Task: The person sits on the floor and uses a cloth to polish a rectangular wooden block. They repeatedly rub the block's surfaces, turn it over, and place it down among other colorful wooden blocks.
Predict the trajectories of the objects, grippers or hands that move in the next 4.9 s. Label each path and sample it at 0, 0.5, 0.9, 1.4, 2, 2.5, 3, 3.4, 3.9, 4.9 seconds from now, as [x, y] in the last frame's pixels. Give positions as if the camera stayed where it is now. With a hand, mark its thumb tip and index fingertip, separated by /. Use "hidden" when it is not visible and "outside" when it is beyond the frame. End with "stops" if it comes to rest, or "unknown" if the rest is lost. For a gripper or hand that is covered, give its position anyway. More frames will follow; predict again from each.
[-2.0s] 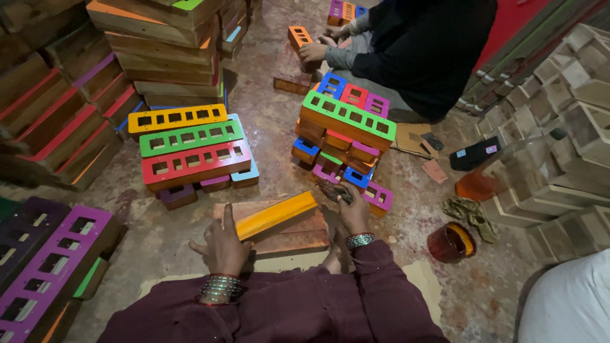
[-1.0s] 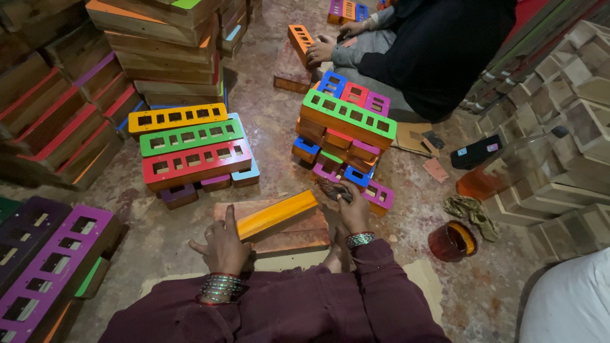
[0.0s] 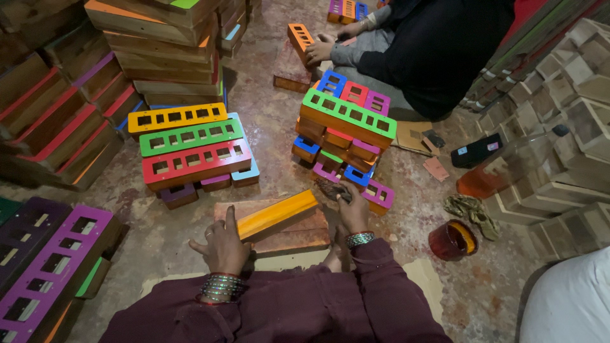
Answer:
varnished wooden box with light blue slotted top: [276, 215] [278, 217] [278, 217] [276, 217] [275, 217] [276, 218] [276, 218] [270, 219] [251, 232] [283, 215]
dark stained polishing cloth: [335, 191] [336, 192] [336, 192] [334, 192] [331, 193] [333, 192] [333, 192] [338, 196] [319, 196] [329, 224]
left hand: [252, 246]/[229, 207] [251, 246]/[230, 209] [251, 247]/[231, 209] [250, 247]/[231, 209] [242, 244]/[229, 213] [246, 243]/[232, 217] [246, 244]/[235, 220] [241, 242]/[227, 219] [295, 230]/[283, 202] [278, 236]/[267, 207]
right hand: [337, 195]/[341, 180] [337, 196]/[341, 182] [337, 196]/[341, 182] [336, 195]/[340, 180] [333, 195]/[337, 179] [335, 195]/[339, 180] [335, 195]/[339, 179] [336, 189]/[339, 179] [323, 202]/[324, 187] [341, 244]/[338, 216]

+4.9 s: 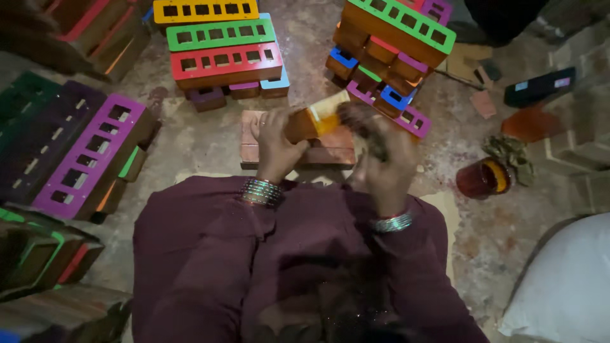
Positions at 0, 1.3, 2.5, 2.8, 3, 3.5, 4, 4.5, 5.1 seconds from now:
varnished wooden box with light blue slotted top: [313, 121] [317, 122] [297, 104] [300, 101] [304, 105] [307, 133] [300, 129] [305, 130] [307, 126]
dark stained polishing cloth: [363, 126] [374, 135] [391, 124] [381, 120] [386, 119] [352, 126] [329, 141] [366, 123] [373, 120]
left hand: [306, 143]/[297, 111] [310, 142]/[297, 108] [299, 118]/[272, 74] [309, 89]/[308, 31] [321, 89]/[336, 34] [295, 153]/[254, 98] [300, 148]/[244, 99] [292, 151]/[241, 97] [292, 153]/[244, 96]
right hand: [372, 149]/[374, 117] [377, 144]/[389, 124] [392, 132]/[397, 112] [384, 126]/[388, 110] [385, 125]/[392, 111] [358, 134]/[363, 114] [333, 150]/[331, 128] [370, 126]/[370, 111] [377, 120]/[378, 106]

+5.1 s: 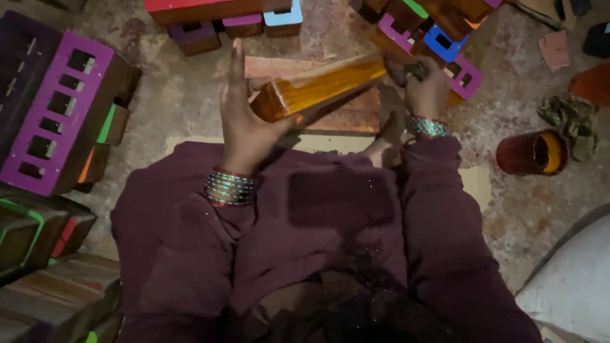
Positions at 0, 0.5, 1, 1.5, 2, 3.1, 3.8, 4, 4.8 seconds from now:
varnished wooden box with light blue slotted top: [319, 87] [314, 90] [310, 98] [321, 88] [310, 83] [348, 58] [336, 51] [333, 54] [333, 66]
dark stained polishing cloth: [405, 70] [383, 69] [345, 81] [402, 61] [416, 78] [437, 40] [434, 54] [439, 50] [417, 60]
left hand: [299, 118]/[232, 45] [307, 121]/[244, 47] [309, 122]/[232, 52] [295, 122]/[239, 43] [262, 111]/[239, 47] [335, 89]/[324, 47] [323, 89]/[305, 58] [316, 94]/[300, 56] [310, 101]/[299, 63]
right hand: [410, 69]/[414, 50] [387, 84]/[385, 57] [363, 97]/[357, 71] [406, 64]/[409, 48] [423, 80]/[427, 64] [441, 71]/[469, 25] [436, 79]/[461, 35] [436, 80]/[460, 39] [416, 68]/[430, 39]

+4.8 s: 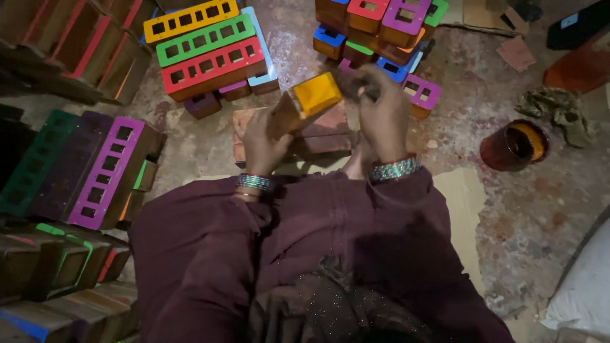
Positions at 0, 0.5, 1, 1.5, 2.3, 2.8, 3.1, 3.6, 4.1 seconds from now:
varnished wooden box with light blue slotted top: [303, 105] [281, 107] [263, 116] [263, 114] [247, 119] [251, 128] [248, 121] [243, 115] [242, 105]
dark stained polishing cloth: [354, 85] [323, 87] [316, 105] [302, 109] [303, 106] [286, 116] [317, 123] [313, 123] [335, 99]
left hand: [291, 136]/[275, 108] [273, 133]/[260, 109] [263, 138]/[255, 121] [266, 137]/[255, 118] [246, 144]/[243, 134] [257, 149]/[254, 143] [252, 146]/[248, 135] [252, 140]/[239, 122] [238, 134]/[217, 115]
right hand: [355, 91]/[358, 67] [332, 99]/[333, 72] [325, 114]/[323, 88] [318, 119]/[316, 93] [307, 115]/[312, 94] [292, 125]/[294, 101] [318, 124]/[319, 110] [313, 116]/[310, 106] [343, 107]/[345, 88]

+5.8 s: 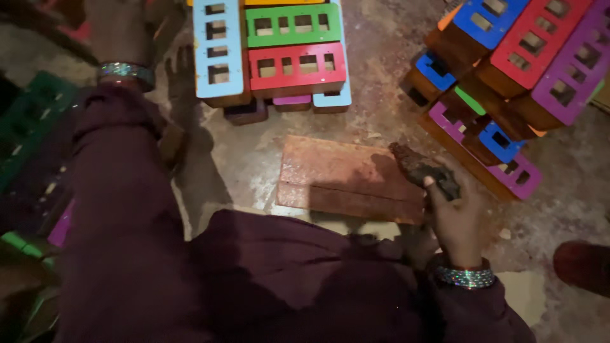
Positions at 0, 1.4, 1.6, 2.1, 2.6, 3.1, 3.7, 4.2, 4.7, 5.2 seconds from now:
dark stained polishing cloth: [425, 172] [421, 149] [439, 150] [515, 156] [512, 143] outside outside outside outside outside
pale wooden box with purple slotted top: [63, 225] [134, 179] [159, 189] [363, 179] [366, 182] [366, 183] [373, 194] [377, 190] stops
left hand: [143, 11]/outside [172, 192]/[138, 163] [180, 194]/[156, 165] [359, 174]/[347, 147] [282, 158]/[274, 162] [299, 148]/[292, 154] [307, 219]/[306, 177] [304, 186]/[300, 183] [307, 190]/[296, 188] [301, 185]/[301, 187]
right hand: [427, 182]/[436, 160] [425, 158]/[435, 138] [437, 148]/[453, 132] [514, 163]/[529, 148] [513, 145]/[526, 130] outside outside outside outside outside

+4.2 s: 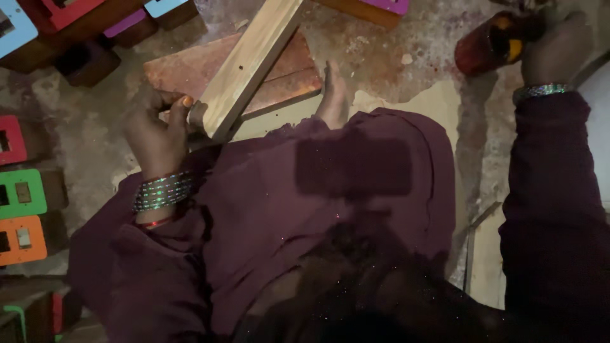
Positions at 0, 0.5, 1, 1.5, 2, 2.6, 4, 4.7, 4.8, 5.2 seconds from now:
dark stained polishing cloth: [526, 26] [541, 22] [566, 19] [511, 43] [503, 41] [506, 40] [506, 44] [502, 46] stops
left hand: [185, 99]/[179, 98] [189, 101]/[177, 103] [179, 98]/[182, 101] [187, 97]/[193, 103] [204, 94]/[192, 93] [206, 87]/[201, 89] [214, 95]/[208, 92] [217, 91]/[203, 75] [212, 87]/[201, 74] [218, 97]/[188, 73]
right hand: [547, 25]/[563, 13] [557, 26]/[547, 19] [579, 39]/[564, 11] [512, 59]/[509, 49] [500, 55]/[500, 40] [504, 56]/[505, 40] [513, 52]/[517, 45] [503, 52]/[515, 34] [505, 48]/[513, 40] [510, 51]/[517, 33]

